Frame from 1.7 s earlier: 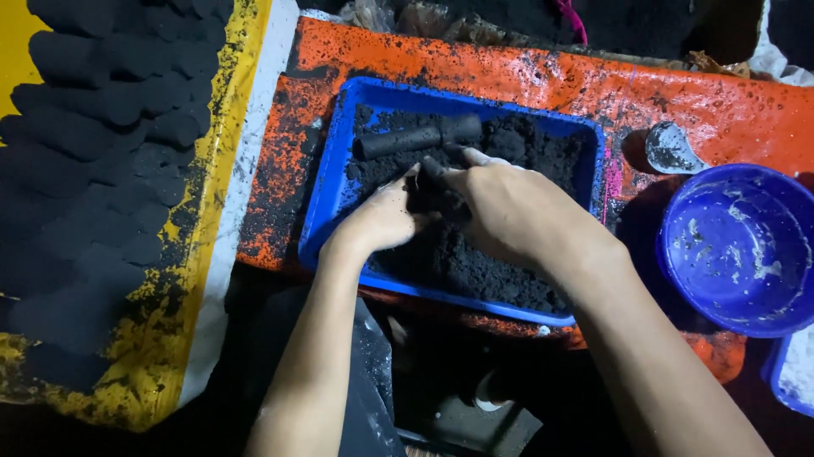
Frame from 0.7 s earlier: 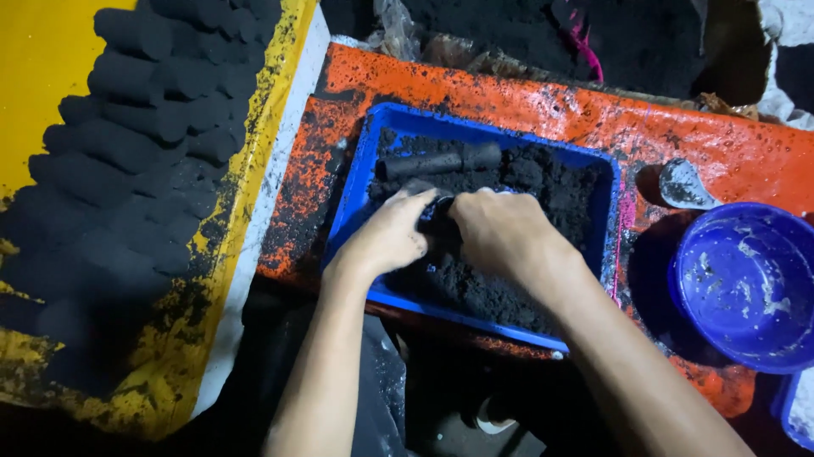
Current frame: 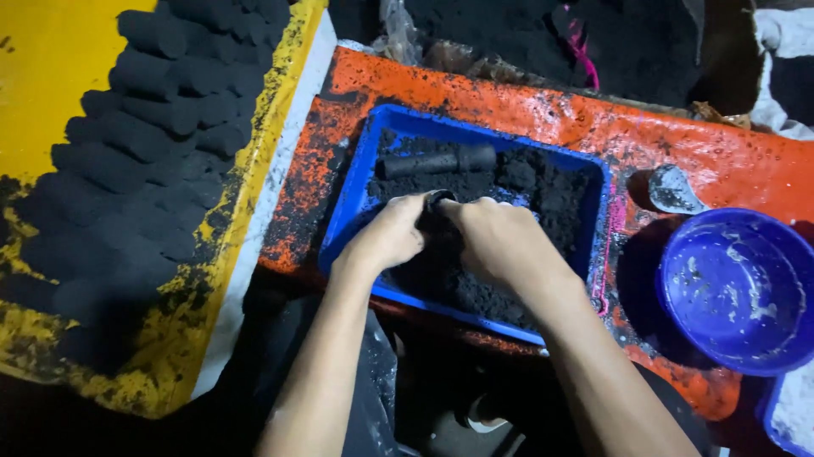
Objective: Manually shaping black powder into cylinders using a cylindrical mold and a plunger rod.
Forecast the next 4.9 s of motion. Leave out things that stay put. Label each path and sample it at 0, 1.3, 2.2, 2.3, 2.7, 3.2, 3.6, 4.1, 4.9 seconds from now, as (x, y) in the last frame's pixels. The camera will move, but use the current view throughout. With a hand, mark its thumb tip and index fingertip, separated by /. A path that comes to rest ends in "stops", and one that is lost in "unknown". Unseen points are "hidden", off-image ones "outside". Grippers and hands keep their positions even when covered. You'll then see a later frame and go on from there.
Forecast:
metal tube mold: (435, 211) (460, 206) (450, 212) (448, 216) (447, 213) (445, 214) (436, 218) (436, 226) (429, 222)
black plunger rod: (438, 163) (438, 163) (438, 163) (433, 167) (479, 159) (469, 197) (414, 236) (425, 204) (405, 194)
left hand: (418, 232)/(443, 203) (459, 240)/(456, 211) (465, 237)/(459, 214) (464, 238)/(458, 212) (456, 237)/(445, 204) (446, 236)/(432, 214) (443, 235)/(426, 218) (438, 237)/(432, 227) (432, 231)/(422, 212)
right hand: (480, 245)/(454, 211) (499, 212)/(499, 209) (489, 200)/(467, 148) (486, 194)/(469, 153) (501, 187)/(517, 172) (519, 225)/(501, 180) (452, 264)/(427, 223) (464, 196)/(466, 204) (415, 199)/(432, 190)

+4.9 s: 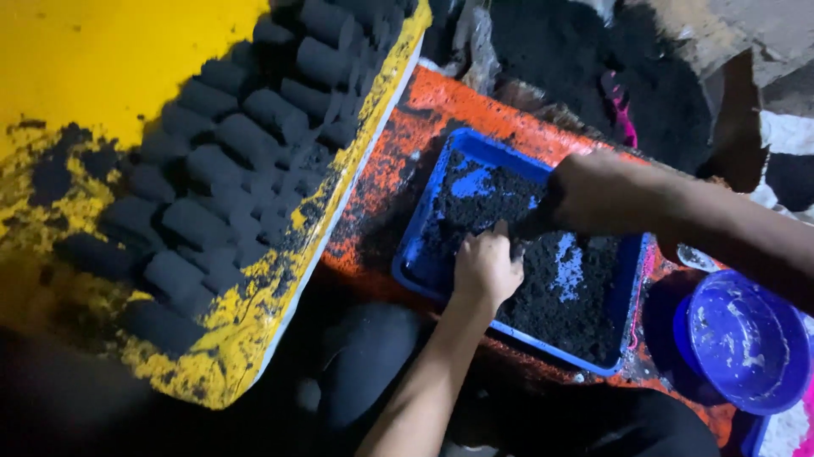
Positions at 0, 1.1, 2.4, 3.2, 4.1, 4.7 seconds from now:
metal tube mold: (513, 244) (509, 242) (510, 244) (575, 250) (555, 242) (555, 250)
black plunger rod: (544, 218) (549, 221) (570, 221) (641, 334) (624, 329) (614, 333)
left hand: (517, 252)/(504, 233) (511, 257)/(507, 236) (516, 261)/(500, 217) (571, 221)/(555, 207) (569, 211)/(564, 208) (577, 235)/(577, 240)
right hand: (552, 224)/(558, 218) (548, 231)/(521, 217) (564, 241)/(558, 203) (592, 350)/(610, 323) (574, 340)/(588, 330) (567, 337)/(566, 340)

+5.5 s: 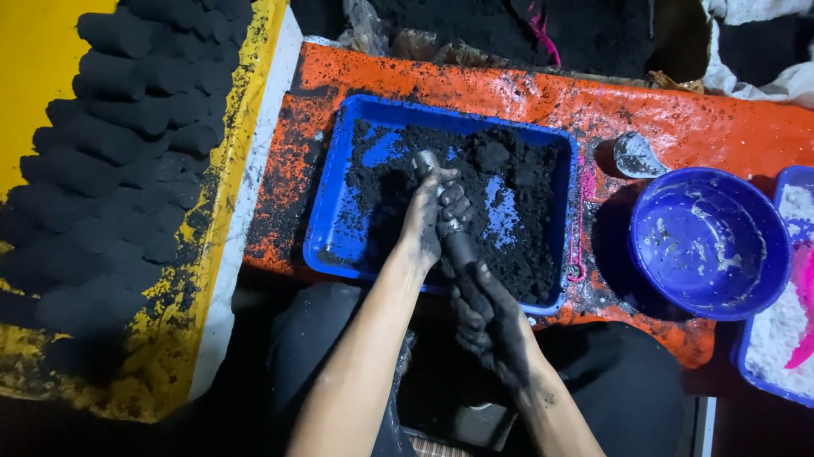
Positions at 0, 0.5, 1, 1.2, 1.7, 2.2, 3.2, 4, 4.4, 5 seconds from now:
metal tube mold: (439, 193) (419, 169) (477, 186) (485, 205) (503, 218) (475, 214) (394, 154) (400, 156) (407, 157) (411, 155)
black plunger rod: (466, 264) (471, 261) (595, 222) (569, 194) (567, 177) (514, 188) (469, 239) (457, 247) stops
left hand: (457, 172)/(441, 188) (423, 144)/(432, 146) (480, 212)/(475, 164) (496, 221)/(502, 190) (478, 236)/(505, 189) (481, 183)/(487, 183) (395, 126)/(397, 138) (410, 132)/(407, 128) (413, 140)/(420, 136) (431, 141)/(418, 147)
right hand: (477, 263)/(462, 302) (467, 304)/(483, 288) (580, 251)/(565, 261) (546, 230)/(539, 225) (509, 219)/(532, 206) (483, 240)/(512, 216) (487, 283)/(501, 264) (468, 298)/(492, 271) (467, 292)/(481, 272) (476, 276)/(473, 282)

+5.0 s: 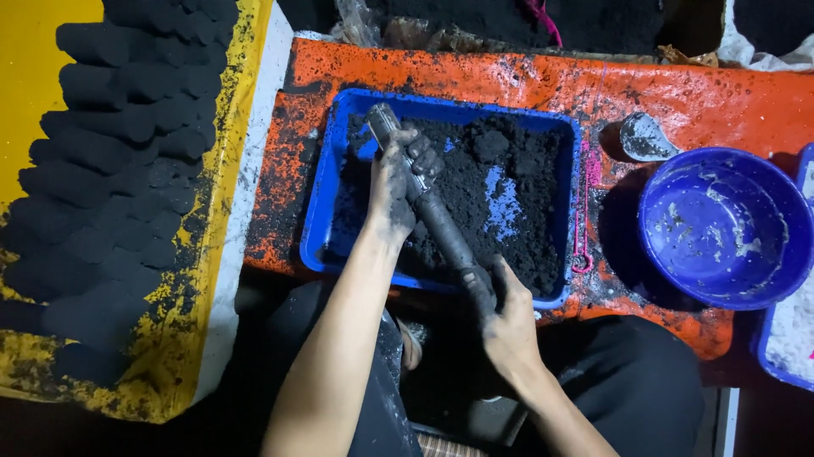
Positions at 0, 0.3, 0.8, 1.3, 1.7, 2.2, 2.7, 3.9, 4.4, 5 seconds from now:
metal tube mold: (399, 150) (401, 148) (414, 157) (414, 161) (413, 163) (412, 164) (425, 171) (502, 173) (504, 176) (496, 186)
black plunger rod: (455, 249) (450, 248) (456, 249) (458, 247) (457, 246) (454, 240) (463, 238) (567, 200) (567, 197) (558, 206)
pressed black powder cylinder: hidden hidden hidden hidden hidden hidden (402, 120) (418, 128) (423, 142) (370, 162)
left hand: (419, 134)/(407, 141) (423, 130)/(409, 147) (436, 145)/(425, 153) (438, 149)/(431, 157) (436, 147)/(430, 156) (434, 147)/(428, 155) (438, 158)/(432, 159) (421, 150)/(421, 110) (410, 161)/(424, 129) (364, 182)/(375, 139)
right hand: (471, 274)/(469, 279) (465, 274)/(454, 287) (458, 259)/(452, 278) (463, 256)/(463, 273) (451, 247)/(450, 267) (453, 238)/(447, 256) (449, 221)/(443, 243) (547, 185)/(551, 193) (548, 187)/(550, 194) (547, 198)/(551, 197)

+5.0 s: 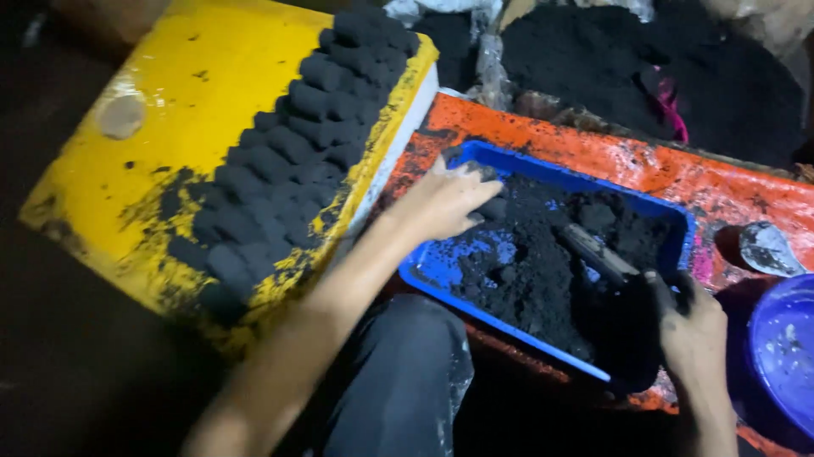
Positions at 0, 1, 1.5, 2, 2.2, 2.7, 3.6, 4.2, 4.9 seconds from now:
metal tube mold: (598, 253) (604, 262) (605, 261) (614, 228) (576, 219) (539, 221) (489, 187) (495, 199) (584, 257)
black plunger rod: (659, 287) (668, 304) (669, 305) (677, 283) (651, 285) (602, 264) (557, 239) (626, 268) (632, 200)
pressed black powder cylinder: (488, 203) (192, 262) (218, 257) (242, 240) (242, 240) hidden hidden hidden hidden
left hand: (478, 218)/(499, 185) (173, 291)/(202, 253) (201, 292)/(201, 238) (472, 256)/(481, 232) (579, 219)/(541, 176) (522, 183)/(500, 180) (469, 140)/(489, 155) (488, 142)/(493, 154) (578, 201)/(552, 209)
right hand: (650, 275)/(653, 277) (657, 280)/(672, 279) (657, 280)/(660, 287) (661, 265)/(658, 262) (621, 264)/(611, 260) (552, 263)/(555, 255) (557, 294)/(545, 309) (621, 313)/(632, 313) (579, 268)/(594, 229)

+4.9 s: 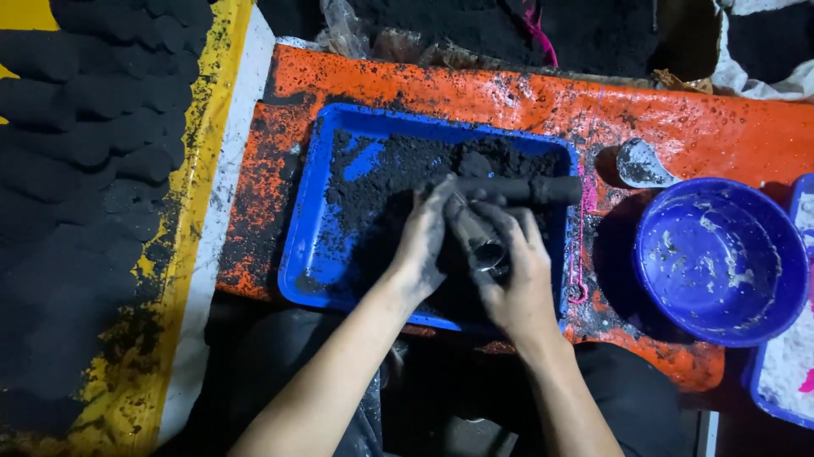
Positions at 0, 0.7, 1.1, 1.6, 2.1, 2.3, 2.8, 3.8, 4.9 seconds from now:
metal tube mold: (476, 236) (373, 155) (369, 165) (373, 161) (367, 170) (361, 184) (422, 250) (405, 234) (418, 232)
left hand: (457, 172)/(435, 178) (408, 167)/(390, 131) (392, 169)/(383, 136) (399, 165)/(385, 128) (388, 173)/(363, 138) (385, 186)/(354, 143) (445, 247)/(422, 208) (432, 244)/(397, 209) (424, 258)/(404, 205)
right hand: (473, 254)/(479, 209) (448, 268)/(456, 200) (479, 262)/(461, 213) (391, 274)/(405, 206) (427, 223)/(438, 200) (419, 233)/(432, 206) (501, 164)/(457, 172) (469, 298)/(464, 224) (440, 168)/(418, 184)

